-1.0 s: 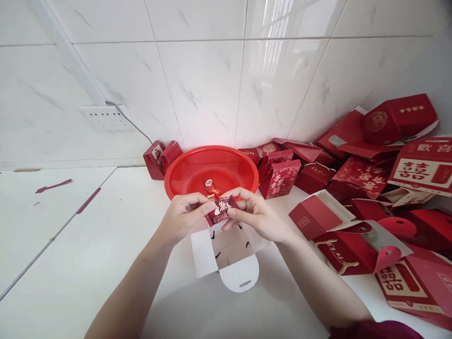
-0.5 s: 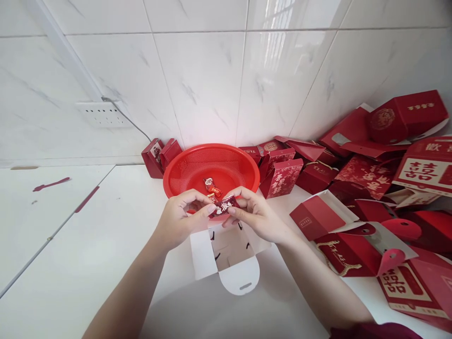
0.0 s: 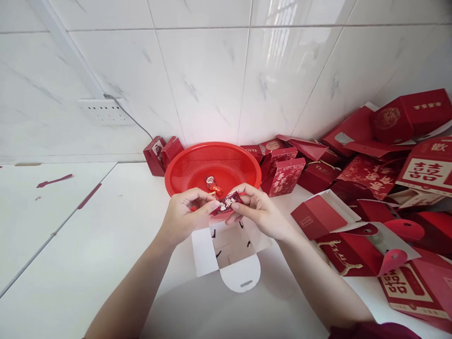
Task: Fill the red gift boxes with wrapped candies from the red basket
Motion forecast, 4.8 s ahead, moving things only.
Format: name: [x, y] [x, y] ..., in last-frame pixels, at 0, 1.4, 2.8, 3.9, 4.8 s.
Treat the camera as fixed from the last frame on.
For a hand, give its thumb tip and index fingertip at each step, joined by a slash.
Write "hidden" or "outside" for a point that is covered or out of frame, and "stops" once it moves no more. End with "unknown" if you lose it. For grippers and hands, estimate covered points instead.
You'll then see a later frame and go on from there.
dark red wrapped candy with white print: [226, 203] [224, 208] [228, 206] [230, 225] [230, 247]
left hand: [217, 202]/[215, 205] [212, 206]/[209, 211] [215, 206]/[214, 211] [211, 206]/[216, 206] [218, 199]/[223, 194]
right hand: [231, 205]/[231, 202] [230, 210]/[231, 206] [233, 205]/[234, 203] [238, 222]/[233, 221] [258, 211]/[250, 210]

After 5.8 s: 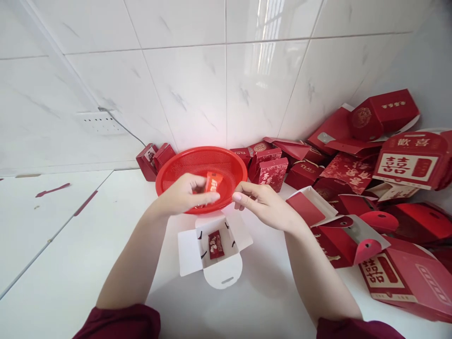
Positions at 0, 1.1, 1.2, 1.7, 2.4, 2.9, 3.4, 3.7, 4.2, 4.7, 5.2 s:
orange-red wrapped candy with gold lettering: [213, 184] [219, 209] [219, 211] [217, 212] [215, 206] [222, 210] [224, 213] [227, 222] [223, 207] [225, 247] [225, 247]
left hand: [220, 196]/[215, 202] [218, 214]/[210, 221] [219, 215]/[210, 221] [215, 217]/[207, 223] [215, 213]/[214, 207] [219, 220]/[213, 228] [222, 223]/[218, 225] [218, 215]/[208, 225] [215, 209]/[209, 219] [193, 192]/[192, 202] [211, 200]/[203, 199]
right hand: [232, 196]/[237, 208] [218, 209]/[227, 219] [218, 209]/[226, 220] [217, 214]/[221, 215] [217, 221]/[217, 204] [221, 209]/[221, 191] [220, 207]/[227, 210] [216, 208]/[222, 211] [217, 210]/[221, 209] [225, 226]/[221, 228] [230, 212]/[226, 216]

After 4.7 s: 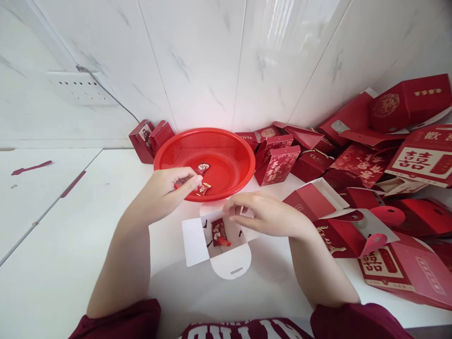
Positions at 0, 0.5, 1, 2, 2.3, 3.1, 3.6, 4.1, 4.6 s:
red wrapped candy with gold ends: [203, 189] [203, 189] [205, 184] [238, 185] [232, 187] [230, 179] [228, 183] [226, 187] [227, 196]
left hand: [200, 178]/[198, 188] [213, 187]/[205, 185] [210, 186]/[209, 182] [226, 199]/[227, 189] [219, 200]/[223, 190] [221, 186]/[219, 195] [219, 186]/[212, 199] [225, 198]/[219, 203] [224, 202]/[220, 208]
right hand: [235, 216]/[230, 218] [241, 201]/[236, 205] [251, 199]/[245, 202] [235, 201]/[237, 187] [233, 203]/[232, 184] [230, 193]/[231, 182] [228, 200]/[231, 190] [228, 200]/[231, 204] [229, 198]/[232, 208]

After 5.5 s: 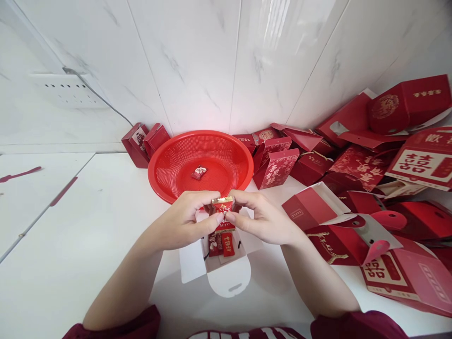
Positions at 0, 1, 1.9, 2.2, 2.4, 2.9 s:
red wrapped candy with gold ends: [224, 213] [224, 212] [223, 206] [222, 206] [222, 203] [225, 201]
left hand: [223, 214]/[219, 221] [218, 216]/[218, 221] [216, 217]/[204, 217] [217, 217]/[204, 217] [217, 215]/[204, 217] [198, 203]/[208, 204]
right hand: [224, 216]/[222, 218] [226, 215]/[223, 218] [229, 218]/[235, 220] [228, 218]/[236, 218] [226, 216]/[231, 217] [232, 209]/[224, 202]

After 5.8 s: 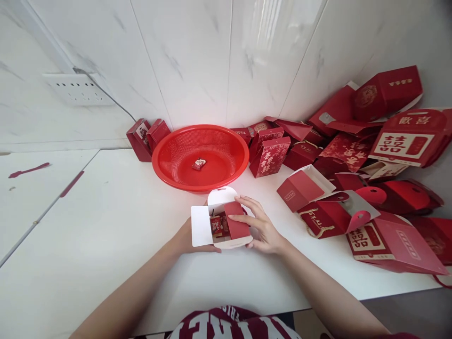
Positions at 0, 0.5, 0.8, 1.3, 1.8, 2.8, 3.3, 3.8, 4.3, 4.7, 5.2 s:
red gift box with white interior and rounded flaps: [227, 225] [231, 223] [232, 221] [230, 223] [228, 225] [220, 229] [221, 229] [226, 223] [226, 230] [222, 226] [221, 234]
left hand: [226, 250]/[226, 209] [224, 253]/[225, 210] [223, 250]/[218, 208] [222, 248]/[223, 218] [223, 248]/[221, 225] [212, 258]/[213, 218] [213, 257]/[214, 216] [199, 221]/[208, 209] [206, 222]/[227, 218] [189, 223]/[200, 227] [196, 236]/[205, 235]
right hand: [245, 250]/[231, 218] [257, 239]/[234, 214] [264, 243]/[238, 209] [243, 254]/[233, 221] [235, 227]/[239, 198] unknown

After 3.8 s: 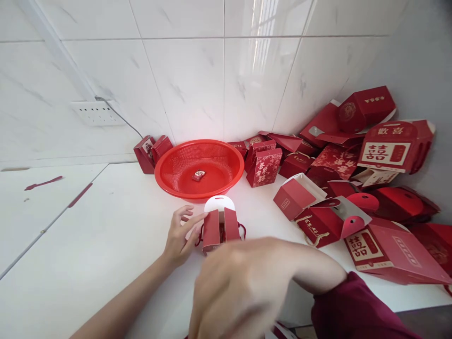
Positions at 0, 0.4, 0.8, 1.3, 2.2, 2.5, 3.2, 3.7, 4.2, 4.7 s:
red gift box with white interior and rounded flaps: [222, 230] [220, 236] [217, 232] [216, 241] [208, 237] [211, 236] [213, 234] [211, 234] [214, 240] [214, 236]
left hand: [195, 227]/[204, 216] [202, 228]/[222, 224] [186, 229]/[195, 232] [192, 244]/[201, 242] [202, 271]/[205, 229] [207, 262]/[206, 239] [201, 258]/[201, 222] [206, 266]/[201, 240] [205, 264]/[203, 251] [202, 258]/[203, 237]
right hand: outside [229, 226]/[229, 230] [244, 224]/[231, 226] [240, 237]/[236, 243] unknown

